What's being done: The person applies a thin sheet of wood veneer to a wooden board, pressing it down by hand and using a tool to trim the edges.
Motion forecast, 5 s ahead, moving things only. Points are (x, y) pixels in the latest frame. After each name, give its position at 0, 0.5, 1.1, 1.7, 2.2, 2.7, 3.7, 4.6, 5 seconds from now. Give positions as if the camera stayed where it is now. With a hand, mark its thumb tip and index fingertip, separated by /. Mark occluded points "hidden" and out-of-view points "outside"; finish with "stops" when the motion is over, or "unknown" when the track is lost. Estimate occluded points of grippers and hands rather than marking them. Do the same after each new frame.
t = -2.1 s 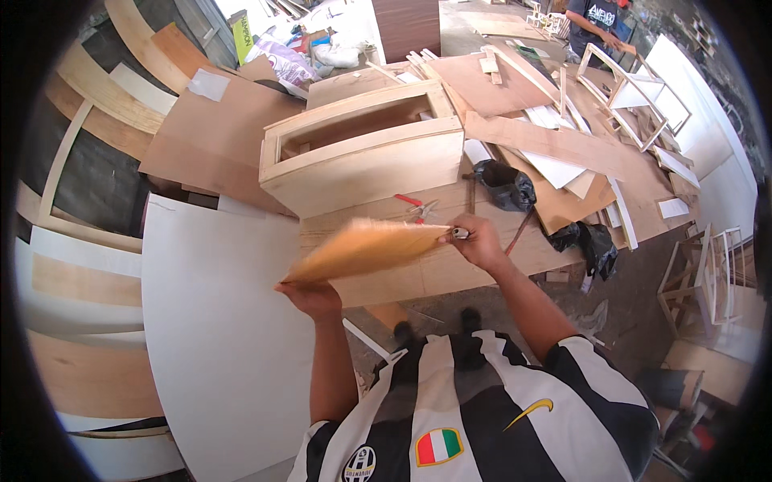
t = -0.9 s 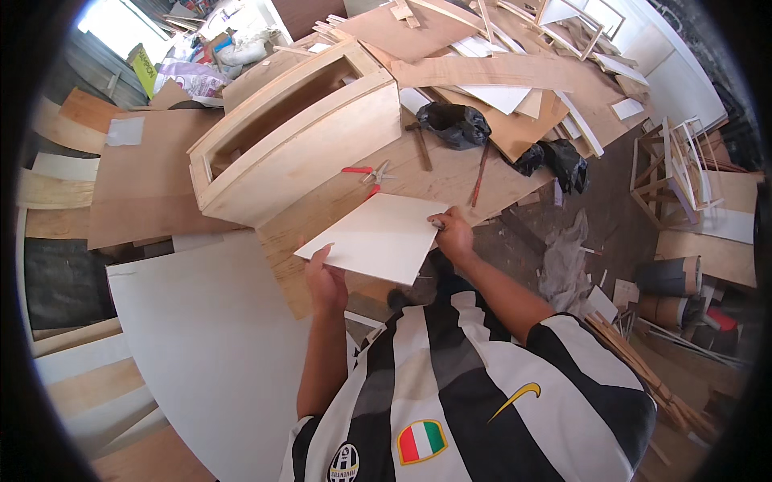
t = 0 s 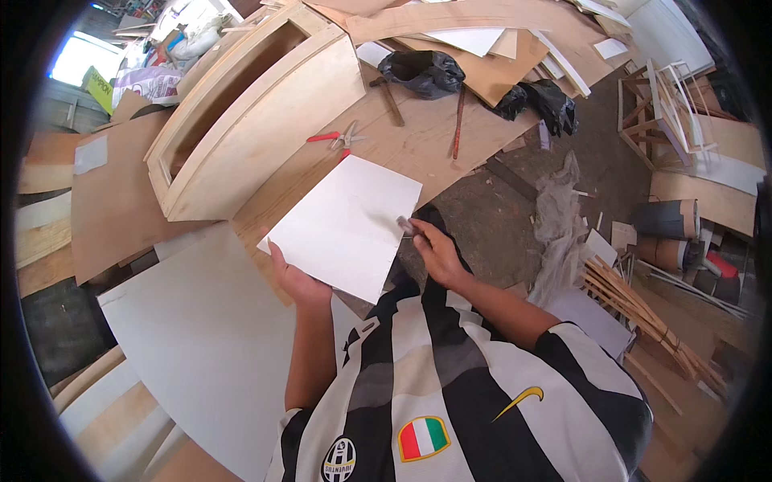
wooden board with one white face: (346, 225) (348, 226) (344, 223) (344, 224) (367, 207) (386, 173) (395, 145) (374, 155) (360, 140)
small metal utility knife: (409, 227) (394, 228) (413, 201) (409, 201) (418, 195) (429, 177) (422, 151) (392, 103) (361, 75)
left hand: (271, 242)/(287, 216) (264, 241)/(282, 216) (259, 241)/(274, 217) (257, 243)/(276, 218) (298, 245)/(287, 201) (379, 184)/(324, 163) (379, 137)/(341, 141) (362, 140)/(356, 111) (355, 120)/(341, 86)
right hand: (416, 240)/(412, 226) (409, 241)/(395, 225) (420, 215)/(410, 200) (412, 215)/(411, 198) (418, 206)/(420, 190) (430, 185)/(434, 175) (419, 161)/(423, 147) (393, 112)/(395, 91) (369, 95)/(369, 74)

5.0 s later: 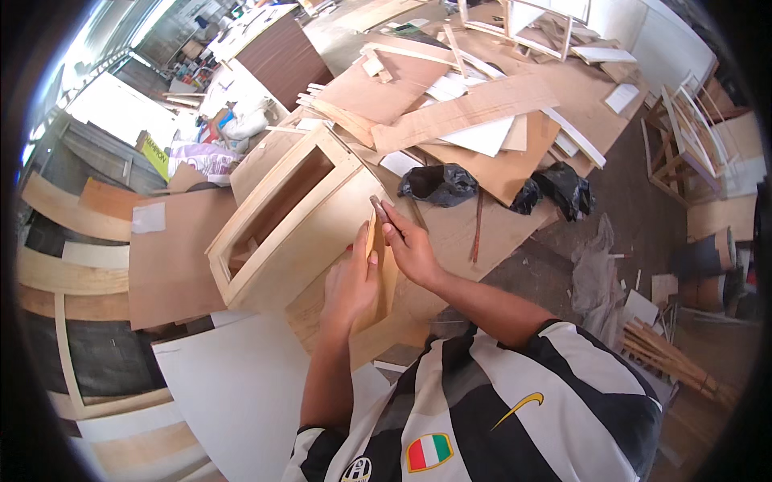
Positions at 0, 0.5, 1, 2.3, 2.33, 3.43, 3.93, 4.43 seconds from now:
wooden board with one white face: (378, 271) (362, 270) (356, 289) (371, 303) (372, 302) (371, 296) (370, 292) (373, 290)
small metal utility knife: (379, 208) (367, 221) (372, 228) (368, 239) (368, 237) (371, 231) (390, 244) (410, 252)
left hand: (372, 256)/(361, 225) (351, 267)/(341, 231) (351, 274)/(344, 236) (360, 281)/(350, 242) (360, 281)/(350, 242) (355, 279)/(344, 242) stops
right hand: (386, 227)/(385, 205) (373, 236)/(370, 213) (372, 243)/(377, 223) (376, 255)/(379, 230) (372, 256)/(375, 231) (382, 242)/(377, 224) (395, 254)/(391, 238) (409, 256)/(405, 244)

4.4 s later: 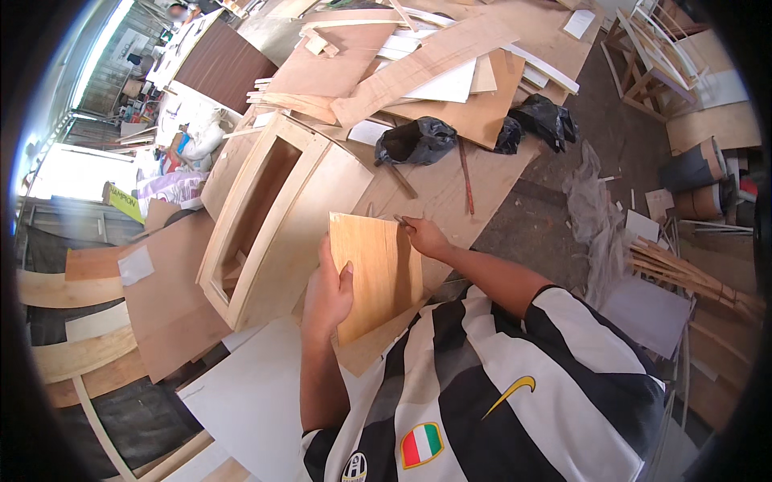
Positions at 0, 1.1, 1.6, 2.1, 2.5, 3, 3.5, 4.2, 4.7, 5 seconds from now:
small metal utility knife: (402, 222) (390, 234) (377, 229) (395, 221) (385, 226) (407, 229) (414, 231) (400, 229) (388, 224) (398, 223)
left hand: (350, 265)/(328, 235) (335, 275)/(318, 247) (335, 273)/(317, 241) (346, 271)/(324, 235) (343, 280)/(319, 246) (346, 278)/(322, 244) (340, 274)/(318, 242) (332, 274)/(310, 242) (341, 277)/(319, 243) (343, 271)/(322, 234)
right hand: (402, 226)/(395, 215) (396, 246)/(396, 233) (385, 239)/(377, 221) (402, 224)/(392, 217) (393, 237)/(382, 225) (409, 237)/(406, 221) (414, 237)/(413, 224) (402, 233)/(398, 225) (392, 228)/(380, 223) (399, 224)/(390, 218)

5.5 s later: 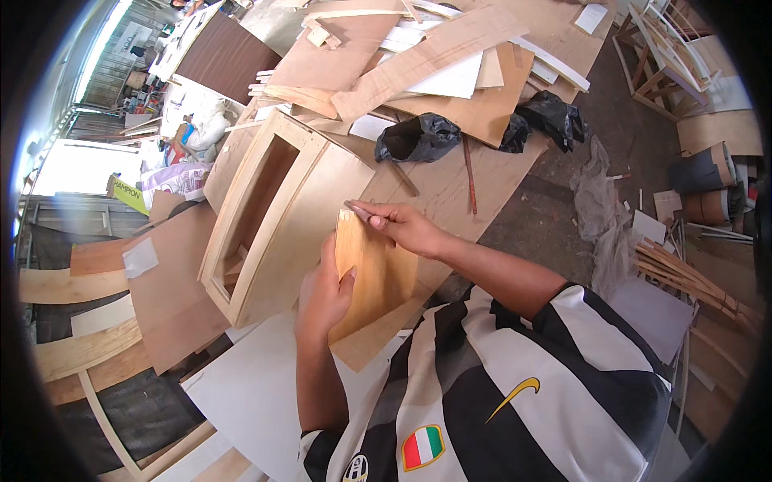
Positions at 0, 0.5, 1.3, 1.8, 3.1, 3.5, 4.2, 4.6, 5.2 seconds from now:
wooden board with one white face: (372, 271) (374, 279) (378, 254) (385, 239) (385, 244) (379, 240) (378, 237) (382, 237) (374, 239)
small metal utility knife: (359, 212) (365, 213) (393, 207) (396, 202) (412, 210) (408, 214) (409, 217) (422, 222) (419, 222)
left hand: (353, 269)/(335, 229) (360, 272)/(343, 229) (366, 246)/(352, 237) (378, 232)/(359, 243) (377, 237)/(360, 243) (360, 240)/(340, 252) (355, 243)/(338, 253) (358, 237)/(342, 250) (350, 224)/(339, 233)
right hand: (368, 218)/(351, 202) (369, 230)/(363, 202) (403, 214)/(385, 200) (405, 209)/(393, 198) (416, 215)/(411, 208) (413, 220)/(406, 211) (415, 222)/(408, 212) (423, 226)/(421, 218) (419, 224)/(421, 213)

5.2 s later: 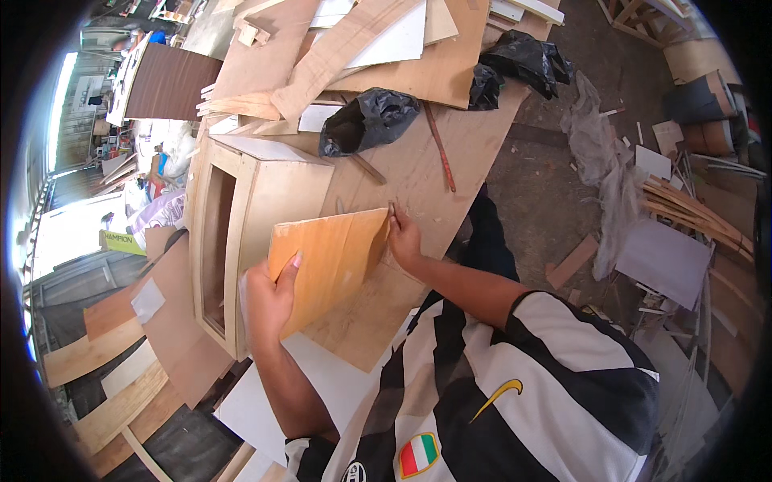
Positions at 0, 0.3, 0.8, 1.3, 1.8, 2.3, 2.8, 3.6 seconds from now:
wooden board with one white face: (328, 263) (315, 262) (316, 259) (311, 254) (311, 255) (318, 270) (341, 286) (342, 292)
left hand: (296, 256)/(290, 265) (278, 245)/(275, 250) (281, 246)/(279, 252) (265, 233)/(263, 234) (251, 222)/(244, 216) (254, 246)/(247, 241) (274, 292)/(270, 288) (280, 302)/(271, 295)
right hand: (392, 214)/(393, 200) (381, 219)/(381, 207) (385, 215)/(383, 200) (390, 215)/(393, 202) (390, 223)/(389, 205) (389, 222)/(387, 206) (396, 232)/(383, 217) (390, 231)/(381, 224)

